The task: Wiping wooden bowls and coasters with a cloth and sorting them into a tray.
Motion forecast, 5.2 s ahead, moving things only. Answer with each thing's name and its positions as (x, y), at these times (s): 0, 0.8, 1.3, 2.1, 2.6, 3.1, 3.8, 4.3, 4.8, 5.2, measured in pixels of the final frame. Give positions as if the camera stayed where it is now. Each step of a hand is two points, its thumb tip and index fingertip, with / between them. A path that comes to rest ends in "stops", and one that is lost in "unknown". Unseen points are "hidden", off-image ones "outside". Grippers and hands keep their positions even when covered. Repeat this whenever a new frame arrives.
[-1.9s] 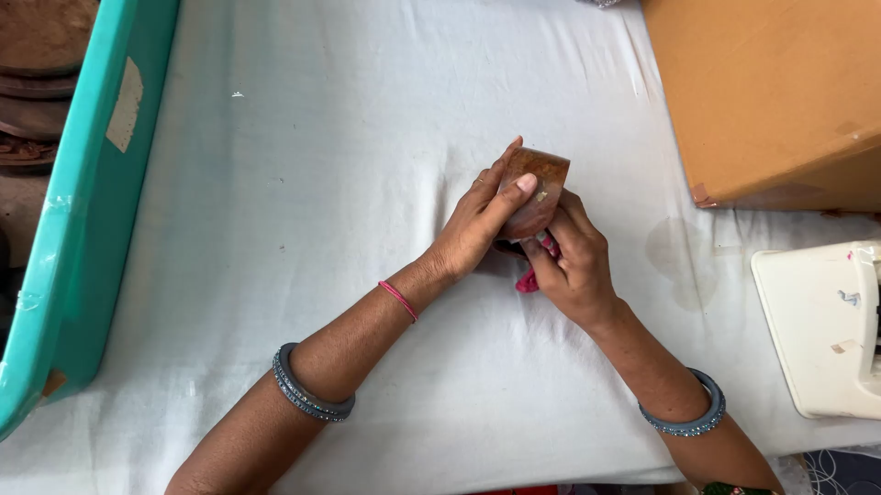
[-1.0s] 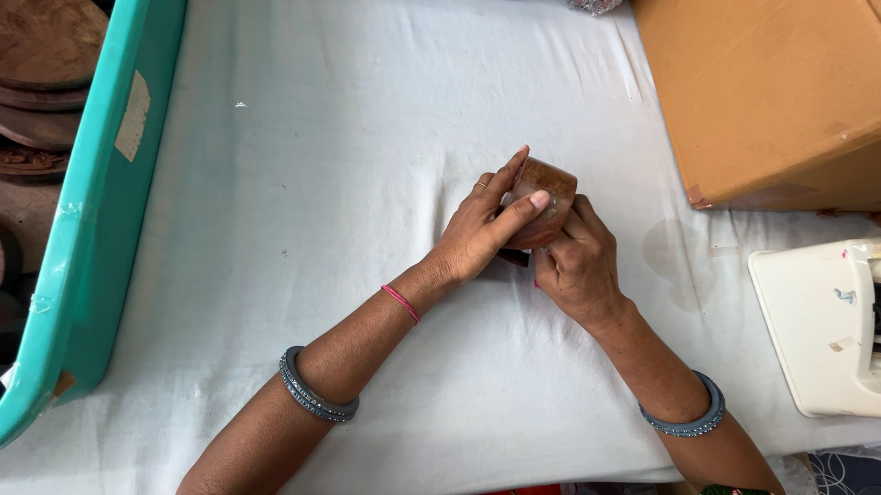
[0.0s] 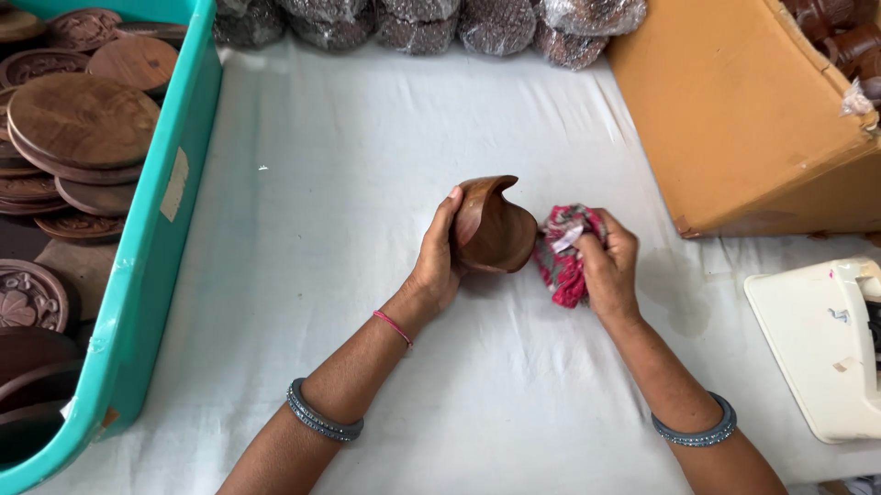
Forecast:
brown wooden bowl with scalloped rim: (491, 227) (521, 233) (511, 220) (513, 234) (508, 234) (510, 237) (492, 231) (517, 239) (519, 241) (495, 218)
pink and grey patterned cloth: (566, 250) (571, 258) (537, 239) (556, 245) (545, 249) (544, 256) (517, 261) (545, 251) (552, 261) (526, 268)
left hand: (454, 190)/(484, 193) (522, 280)/(526, 270) (519, 241)/(518, 242) (529, 278)/(527, 267) (528, 302)/(524, 286) (521, 297)/(518, 278) (513, 293)/(514, 267) (524, 303)/(532, 285) (530, 303)/(533, 280) (506, 276)/(506, 265)
right hand: (578, 233)/(565, 225) (568, 235)/(571, 232) (530, 255)/(531, 219) (567, 233)/(559, 198) (556, 233)/(544, 202) (555, 231)/(542, 208) (533, 246)/(525, 209) (551, 236)/(543, 196) (554, 224)/(530, 228) (540, 243)/(529, 222)

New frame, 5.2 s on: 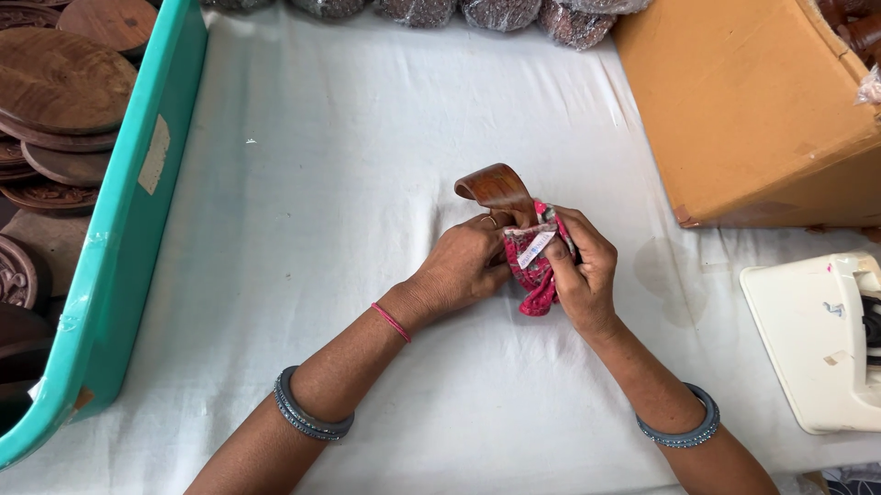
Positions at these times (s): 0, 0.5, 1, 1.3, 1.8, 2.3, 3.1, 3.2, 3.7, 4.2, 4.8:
brown wooden bowl with scalloped rim: (501, 206) (513, 218) (509, 213) (508, 218) (517, 225) (517, 223) (525, 232) (528, 232) (508, 227) (520, 232) (503, 216)
pink and grey patterned cloth: (533, 258) (548, 259) (536, 248) (530, 254) (550, 247) (549, 247) (558, 248) (560, 247) (529, 259) (556, 260) (533, 234)
left hand: (510, 266)/(511, 254) (522, 275)/(527, 254) (517, 279)/(520, 267) (516, 280)/(510, 265) (512, 275)/(531, 269) (518, 278)/(524, 264) (503, 274)/(517, 269) (501, 273)/(517, 268) (516, 285)/(517, 268) (535, 291)/(522, 256) (510, 276)/(501, 265)
right hand: (548, 234)/(538, 211) (558, 225)/(547, 243) (552, 238)/(538, 197) (534, 242)/(529, 209) (562, 219)/(553, 188) (560, 212)/(550, 182) (571, 207)/(544, 183) (578, 208)/(545, 188) (506, 266)/(509, 237) (564, 225)/(551, 201) (507, 267)/(512, 235)

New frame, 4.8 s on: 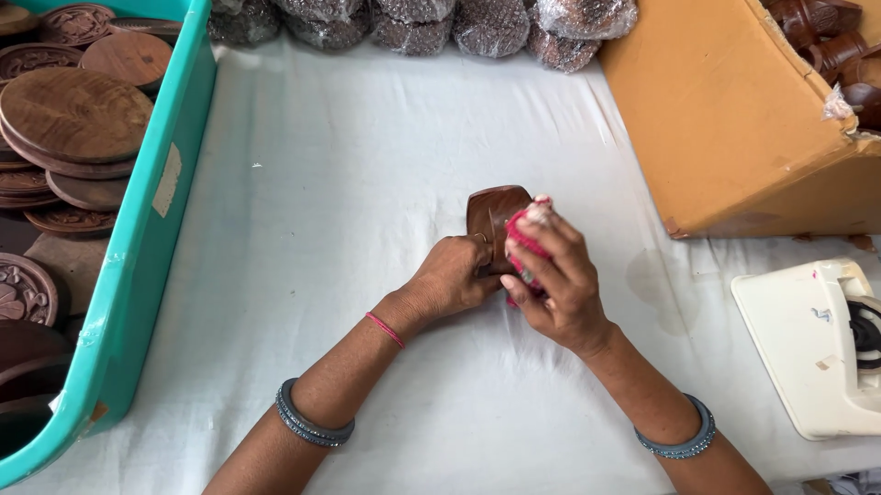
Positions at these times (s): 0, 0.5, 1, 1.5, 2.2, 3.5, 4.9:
brown wooden bowl with scalloped rim: (497, 227) (501, 222) (504, 224) (509, 245) (512, 224) (512, 235) (516, 244)
pink and grey patterned cloth: (524, 242) (538, 233) (528, 233) (548, 262) (529, 253) (543, 270) (535, 298)
left hand: (505, 285)/(496, 274) (481, 290)/(480, 286) (496, 288)/(497, 277) (511, 305)/(489, 280) (497, 280)/(515, 266) (529, 276)/(508, 244) (513, 287)/(517, 246)
right hand: (502, 275)/(505, 244) (504, 278)/(481, 267) (513, 267)/(492, 253) (544, 224)/(529, 217) (523, 250)/(516, 229) (547, 223)/(531, 198) (557, 226)/(516, 200)

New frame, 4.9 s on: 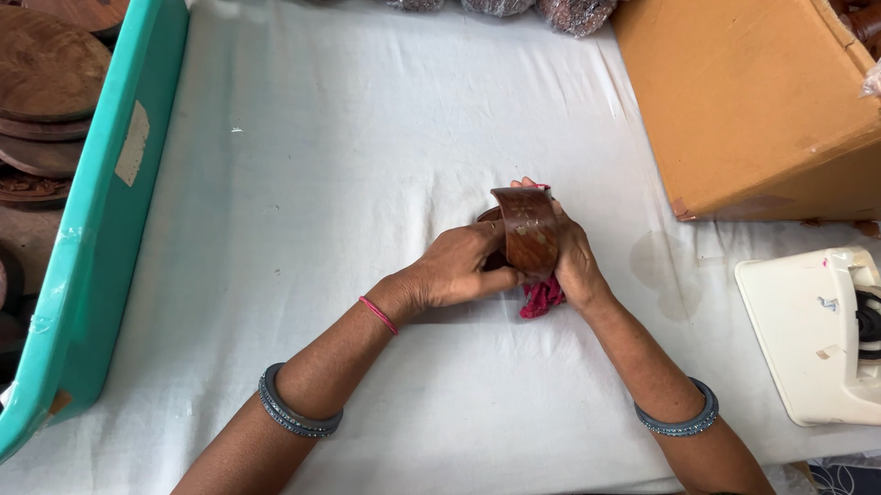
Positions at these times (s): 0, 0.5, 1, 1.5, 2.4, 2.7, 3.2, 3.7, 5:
brown wooden bowl with scalloped rim: (524, 231) (504, 216) (517, 223) (515, 204) (523, 219) (450, 188) (475, 203) (466, 230) (446, 190)
pink and grey patterned cloth: (542, 290) (536, 267) (537, 284) (520, 252) (564, 251) (546, 249) (540, 238) (478, 196) (448, 250)
left hand: (520, 278)/(524, 233) (514, 230)/(518, 221) (527, 269)/(526, 259) (516, 267)/(512, 259) (513, 278)/(508, 260) (449, 231)/(461, 225) (481, 250)/(476, 246) (420, 161)/(421, 160) (440, 196)/(416, 133)
right hand: (570, 215)/(526, 185) (544, 228)/(534, 206) (550, 216)/(535, 208) (514, 250)/(506, 231) (577, 201)/(562, 184) (536, 219)/(558, 191) (552, 262)/(537, 215) (482, 237)/(481, 190) (461, 199)/(446, 198)

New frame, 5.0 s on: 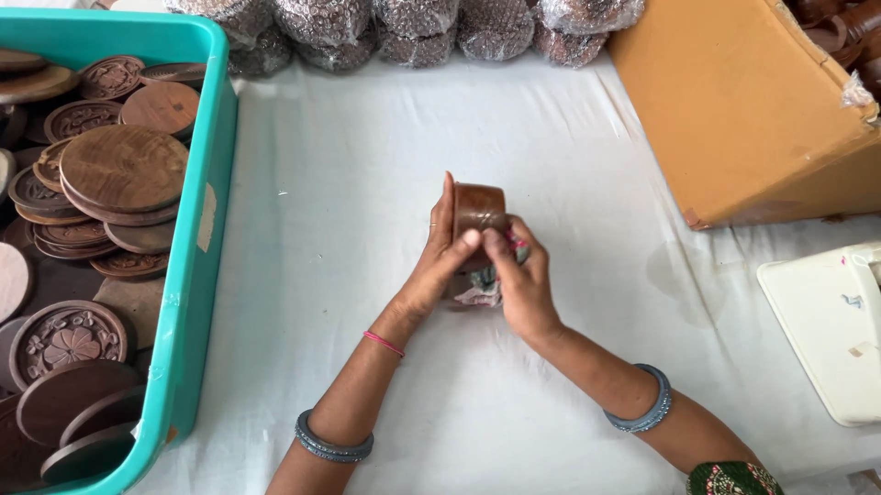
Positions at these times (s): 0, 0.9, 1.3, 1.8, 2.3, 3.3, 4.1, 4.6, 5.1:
brown wooden bowl with scalloped rim: (478, 223) (460, 238) (476, 227) (474, 229) (476, 228) (469, 239) (476, 234) (473, 236) (470, 229)
pink and grey patterned cloth: (485, 278) (464, 255) (504, 266) (499, 275) (501, 271) (474, 286) (496, 275) (473, 275) (475, 272)
left hand: (473, 231)/(446, 174) (433, 206)/(460, 192) (475, 235)/(461, 183) (462, 222)/(458, 178) (471, 230)/(462, 178) (456, 212)/(479, 214) (467, 225)/(469, 189) (454, 212)/(480, 194) (451, 217)/(468, 191)
right hand: (492, 233)/(478, 231) (464, 270)/(453, 249) (476, 250)/(480, 232) (471, 262)/(478, 250) (485, 244)/(479, 231) (437, 300)/(459, 271) (469, 268)/(474, 252) (441, 310)/(469, 261) (446, 290)/(470, 247)

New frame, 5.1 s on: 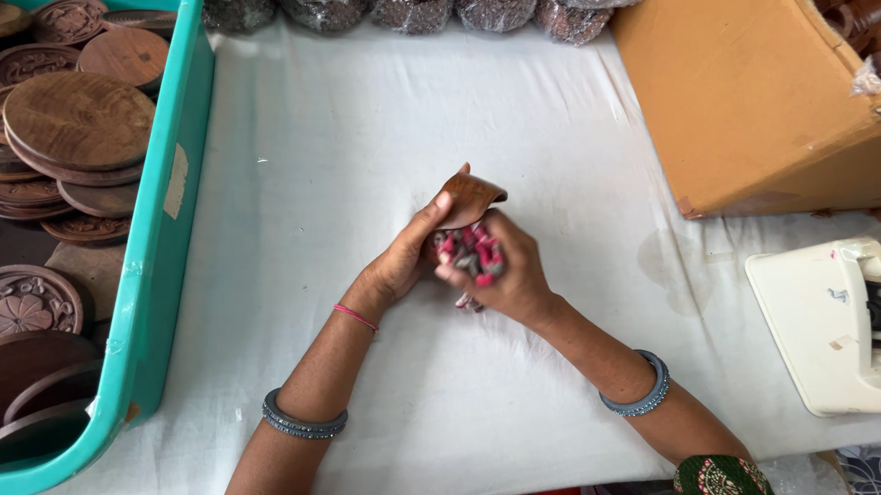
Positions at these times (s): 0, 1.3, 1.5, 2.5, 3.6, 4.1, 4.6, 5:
pink and grey patterned cloth: (469, 254) (467, 264) (465, 269) (498, 254) (483, 254) (495, 258) (532, 205) (513, 221)
left hand: (448, 197)/(463, 171) (453, 193)/(475, 182) (441, 184)/(471, 186) (470, 207)/(463, 173) (452, 192)/(460, 176) (459, 200)/(463, 176) (421, 177)/(452, 182) (410, 178)/(435, 184)
right hand: (438, 272)/(465, 229) (465, 272)/(459, 259) (438, 303)/(451, 254) (460, 250)/(467, 228) (478, 246)/(472, 217) (468, 266)/(460, 245) (506, 197)/(515, 195) (481, 230)/(492, 224)

